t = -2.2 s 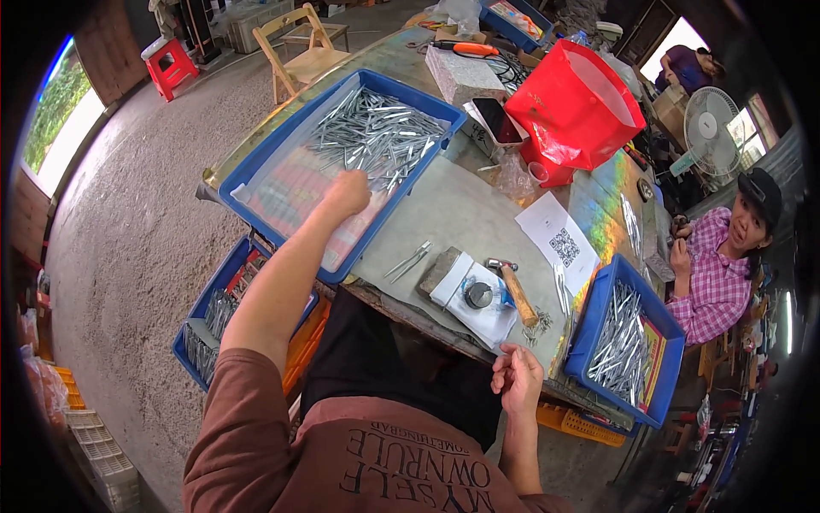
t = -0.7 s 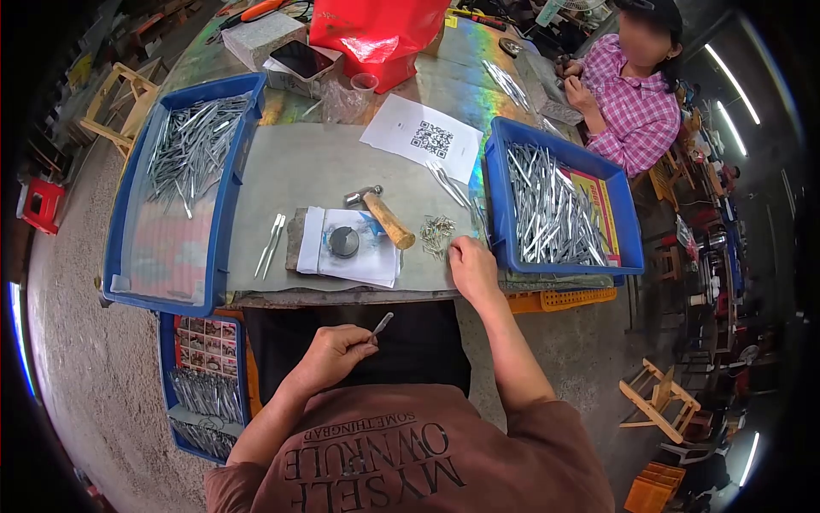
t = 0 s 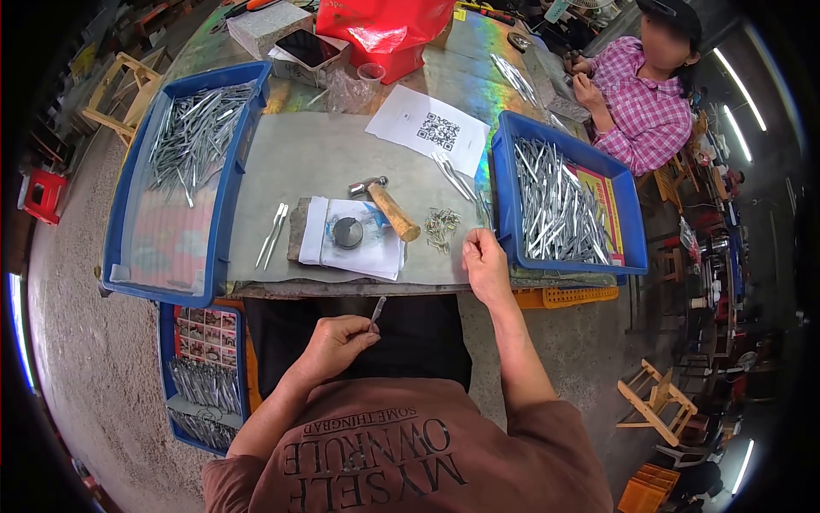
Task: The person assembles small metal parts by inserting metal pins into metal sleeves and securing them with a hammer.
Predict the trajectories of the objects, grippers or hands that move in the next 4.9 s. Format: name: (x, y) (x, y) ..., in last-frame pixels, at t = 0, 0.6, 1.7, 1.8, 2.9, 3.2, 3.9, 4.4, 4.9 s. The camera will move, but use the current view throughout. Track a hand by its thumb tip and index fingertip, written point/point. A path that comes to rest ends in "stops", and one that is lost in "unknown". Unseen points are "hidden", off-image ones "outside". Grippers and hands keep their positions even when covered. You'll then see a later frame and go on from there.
slim silver metal sleeve: (375, 315) (380, 288) (337, 282) (337, 282) (337, 283) (330, 280) (325, 210) (329, 211) (349, 217)
tiny metal pin: hidden (408, 296) (381, 301) (381, 302) (376, 298) hidden hidden hidden hidden
left hand: (376, 336)/(374, 331) (394, 314)/(395, 315) (358, 290)/(364, 289) (358, 291)/(363, 289) (355, 288)/(359, 285) (352, 286)/(357, 282) (345, 221)/(347, 224) (347, 223)/(349, 225) (355, 230)/(351, 224)
right hand: (468, 241)/(468, 240) (417, 285)/(415, 295) (389, 298)/(389, 313) (389, 298)/(389, 313) (383, 296)/(383, 307) (381, 293)/(378, 304) (397, 304)/(390, 312) (399, 305)/(392, 315) (436, 260)/(425, 270)

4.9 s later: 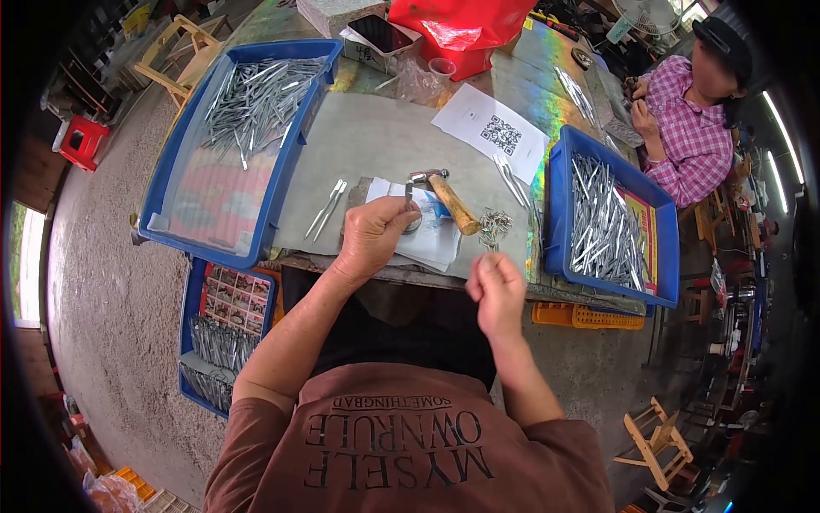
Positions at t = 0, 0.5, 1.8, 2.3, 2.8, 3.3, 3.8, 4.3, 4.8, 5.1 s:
small ball-peen hammer with wooden handle: (450, 201) (451, 201) (483, 185) (489, 178) (506, 169) (499, 181) (462, 202) (443, 198) stops
slim silver metal sleeve: (407, 201) (420, 203) (420, 207) (421, 209) (422, 207) (423, 207) (393, 178) (328, 186) (329, 204) (321, 206)
left hand: (412, 214)/(409, 209) (420, 216)/(415, 210) (423, 216)/(417, 214) (423, 219)/(416, 217) (424, 219)/(416, 219) (426, 219)/(416, 217) (399, 203)/(394, 200) (331, 214)/(325, 213) (316, 223)/(319, 218) (324, 218)/(317, 216)
right hand: (486, 256)/(474, 265) (453, 196)/(451, 182) (549, 256)/(548, 199) (554, 254)/(554, 189) (565, 247)/(567, 183) (543, 251)/(544, 195) (481, 222)/(476, 194) (464, 199)/(455, 184) (501, 222)/(486, 213) (502, 231)/(482, 224)

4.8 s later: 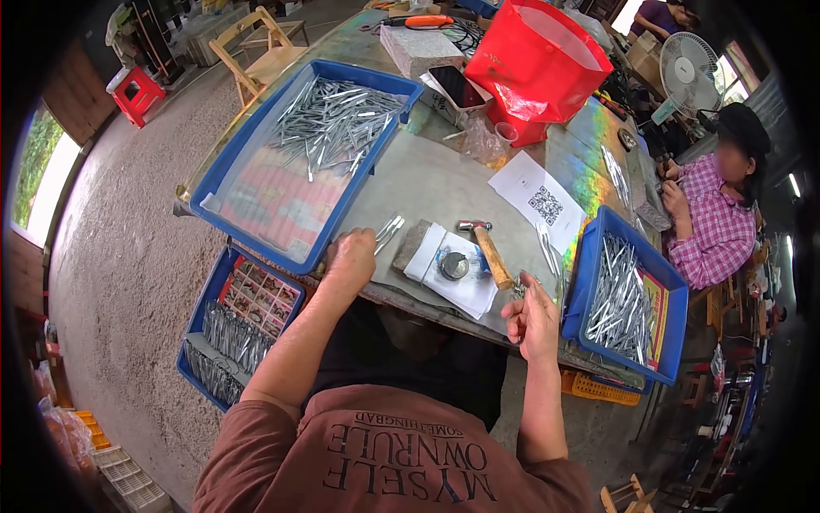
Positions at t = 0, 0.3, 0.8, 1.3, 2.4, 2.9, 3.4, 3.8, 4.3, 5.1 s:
slim silver metal sleeve: hidden hidden hidden hidden hidden (449, 335) (439, 318) stops
left hand: (363, 249)/(367, 244) (375, 246)/(369, 242) (344, 193)/(342, 192) (322, 174)/(317, 171) (355, 293)/(355, 287) (427, 334)/(431, 323) (451, 332)/(454, 329) (444, 326)/(445, 328) (445, 330)/(446, 332) (445, 333)/(444, 336)
right hand: (534, 284)/(521, 274) (533, 292)/(516, 283) (525, 304)/(508, 304) unknown

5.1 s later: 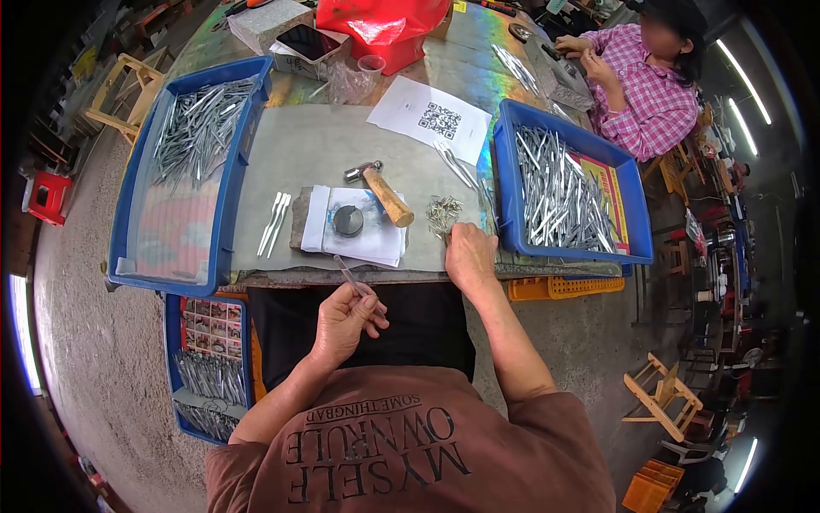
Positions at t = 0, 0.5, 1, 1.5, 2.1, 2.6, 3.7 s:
slim silver metal sleeve: (355, 282) (354, 281) (358, 265) (351, 264) (350, 268) (345, 263) (294, 225)
tiny metal pin: hidden hidden (424, 274) (394, 290) (388, 284) (388, 282) hidden
left hand: (373, 295)/(375, 298) (371, 294)/(374, 294) (377, 279)/(382, 275) (367, 272)/(373, 269) (367, 274)/(371, 271) (356, 265)/(361, 264) (318, 228)/(319, 227)
right hand: (453, 239)/(458, 238) (456, 235)/(459, 231) (427, 275)/(429, 264) (398, 293)/(401, 282) (394, 283)/(404, 269) (395, 282)/(400, 271) (389, 289)/(391, 287)

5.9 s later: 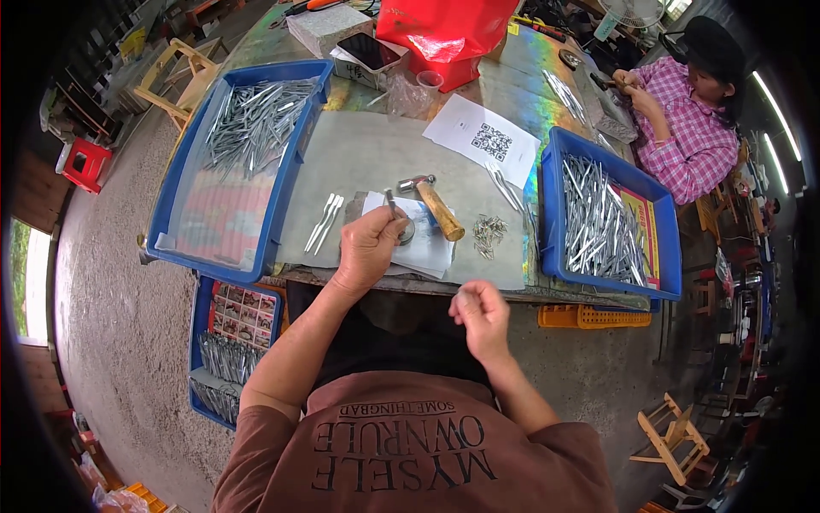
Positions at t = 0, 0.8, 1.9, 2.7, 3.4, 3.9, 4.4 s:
small ball-peen hammer with wooden handle: (436, 208) (461, 188) (563, 173) (488, 206) (454, 213) (438, 209) (438, 210)
slim silver metal sleeve: (393, 210) (418, 218) (418, 221) (420, 221) (399, 196) (353, 197) (318, 202)
left hand: (404, 221)/(401, 221) (413, 230)/(409, 227) (414, 230)/(410, 229) (416, 230)/(408, 230) (404, 214)/(401, 210) (370, 201)/(377, 203) (321, 225)/(315, 221)
right hand: (461, 294)/(460, 292) (476, 224)/(470, 202) (575, 265)/(586, 192) (529, 266)/(524, 212) (470, 243)/(467, 212) (451, 211)/(443, 197) (492, 239)/(481, 226)

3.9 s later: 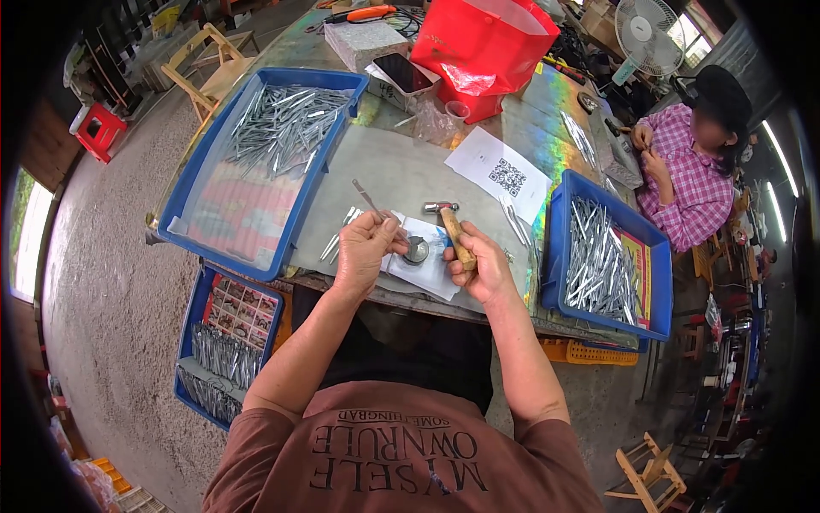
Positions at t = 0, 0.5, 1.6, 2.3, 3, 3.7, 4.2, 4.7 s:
slim silver metal sleeve: (377, 212) (339, 211) (336, 232) stops
slim silver metal sleeve: hidden hidden hidden hidden hidden (279, 194) (346, 250) (408, 303)
left hand: (393, 218)/(399, 221) (340, 234)/(334, 229) (294, 180)/(291, 179) (310, 175)/(306, 166) (304, 184)/(302, 176) (276, 212)/(274, 204) (351, 246)/(354, 245) (413, 299)/(415, 300)
right hand: (465, 237)/(458, 223) (500, 267)/(490, 254) (493, 289)/(477, 288) (489, 294)/(474, 293) (487, 298)/(473, 297) (480, 299)/(466, 299) (448, 313)/(438, 313) (425, 323)/(419, 329)

